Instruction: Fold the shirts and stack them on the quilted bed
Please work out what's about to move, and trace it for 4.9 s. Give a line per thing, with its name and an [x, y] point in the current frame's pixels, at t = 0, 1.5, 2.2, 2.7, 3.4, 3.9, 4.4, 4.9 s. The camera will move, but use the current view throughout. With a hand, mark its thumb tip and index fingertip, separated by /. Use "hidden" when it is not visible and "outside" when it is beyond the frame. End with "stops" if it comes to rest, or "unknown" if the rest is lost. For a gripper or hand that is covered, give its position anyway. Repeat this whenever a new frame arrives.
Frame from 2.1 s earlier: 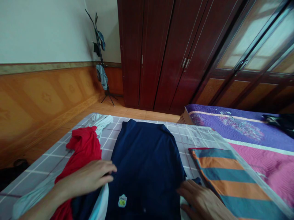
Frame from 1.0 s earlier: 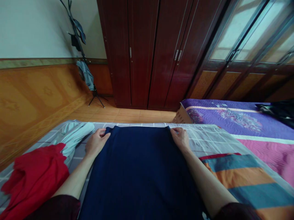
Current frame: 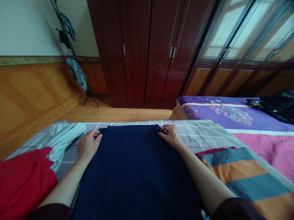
navy polo shirt with light blue and white trim: [135, 186] [136, 188] [137, 187] [138, 187] [136, 186] [136, 188] [129, 202] [136, 201]
left hand: [100, 134]/[100, 134] [101, 130]/[100, 125] [120, 138]/[119, 128] [110, 139]/[106, 129] [133, 151]/[134, 138] [114, 140]/[111, 130] unknown
right hand: [159, 132]/[160, 131] [166, 126]/[168, 123] [149, 138]/[151, 126] [160, 132]/[166, 124] [137, 151]/[136, 137] [157, 134]/[162, 125] [123, 174]/[128, 150] [166, 155]/[170, 142]

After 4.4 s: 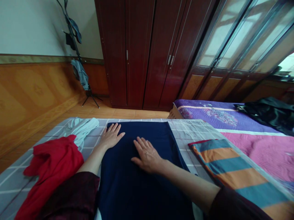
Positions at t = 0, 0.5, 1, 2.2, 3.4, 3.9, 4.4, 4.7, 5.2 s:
navy polo shirt with light blue and white trim: [141, 174] [144, 177] [145, 183] [148, 192] [147, 188] [145, 181] [142, 178] stops
right hand: [135, 156]/[137, 139] [166, 144]/[170, 136] [146, 162]/[147, 147] outside/[109, 206] outside/[115, 197] outside [134, 190]/[137, 162] [161, 172]/[165, 153] [156, 167]/[157, 149]

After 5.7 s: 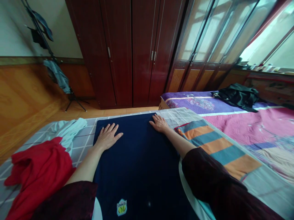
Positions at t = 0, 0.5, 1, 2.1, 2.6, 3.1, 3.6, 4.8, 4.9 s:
navy polo shirt with light blue and white trim: [137, 164] [137, 164] [137, 164] [141, 170] [140, 171] [139, 170] [140, 173] stops
left hand: [122, 133]/[118, 125] [126, 134]/[123, 125] [125, 135]/[123, 126] outside/[195, 192] outside/[201, 195] outside/[201, 197] outside/[201, 197] [174, 182]/[170, 181] [173, 182]/[171, 184]
right hand: [149, 122]/[152, 117] [153, 124]/[155, 118] [160, 143]/[157, 133] [201, 175]/[207, 176] [196, 173]/[189, 163] [211, 186]/[211, 177] [217, 188]/[216, 186] [189, 207]/[184, 212] [187, 208]/[183, 213]

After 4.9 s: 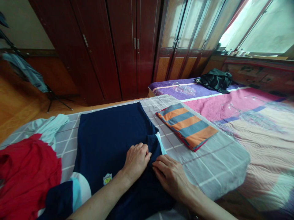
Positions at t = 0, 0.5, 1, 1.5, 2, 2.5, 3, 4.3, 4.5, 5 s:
navy polo shirt with light blue and white trim: [121, 150] [121, 150] [121, 149] [121, 148] [123, 148] [127, 151] [128, 149] [129, 146] stops
left hand: [149, 153]/[147, 155] [142, 146]/[143, 143] [160, 171]/[159, 170] [157, 168]/[154, 166] [102, 156]/[101, 153] [60, 205]/[35, 202] [48, 205]/[40, 215] [83, 160]/[89, 156] [87, 162]/[92, 154] [89, 157]/[90, 153]
right hand: [156, 166]/[153, 170] [158, 171]/[156, 176] [153, 138]/[151, 130] [151, 153]/[146, 139] [127, 184]/[118, 164] outside/[97, 215] outside [117, 160]/[116, 156] [119, 157]/[119, 157] [119, 153]/[120, 151]

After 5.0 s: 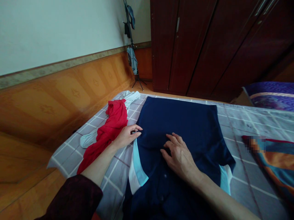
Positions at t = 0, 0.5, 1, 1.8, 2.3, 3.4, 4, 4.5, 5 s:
left hand: [141, 133]/[143, 131] [140, 137]/[144, 130] [139, 135]/[141, 130] [140, 135]/[144, 130] [140, 134]/[143, 130] [139, 154]/[140, 150] [147, 143]/[149, 140] [147, 149]/[152, 137] [145, 176]/[152, 138]
right hand: [163, 150]/[165, 148] [166, 146]/[168, 151] [167, 145]/[168, 147] [168, 146]/[169, 148] [169, 145]/[170, 147] [139, 219]/[134, 207] outside/[132, 205] [145, 184]/[146, 155] [152, 165]/[151, 149]

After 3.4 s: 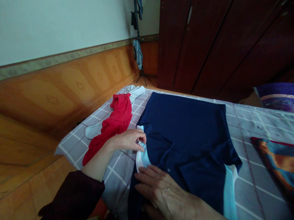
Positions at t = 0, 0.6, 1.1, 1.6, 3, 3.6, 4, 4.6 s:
navy polo shirt with light blue and white trim: [181, 149] [181, 148] [180, 147] [180, 147] [177, 151] stops
left hand: [143, 148]/[144, 145] [151, 138]/[154, 136] [151, 144]/[157, 132] [149, 169]/[156, 133] outside/[156, 211] [145, 201]/[162, 190] [153, 208]/[161, 204] outside
right hand: [143, 209]/[137, 197] [143, 215]/[136, 194] [149, 176]/[150, 150] [156, 160]/[155, 144] outside outside outside outside

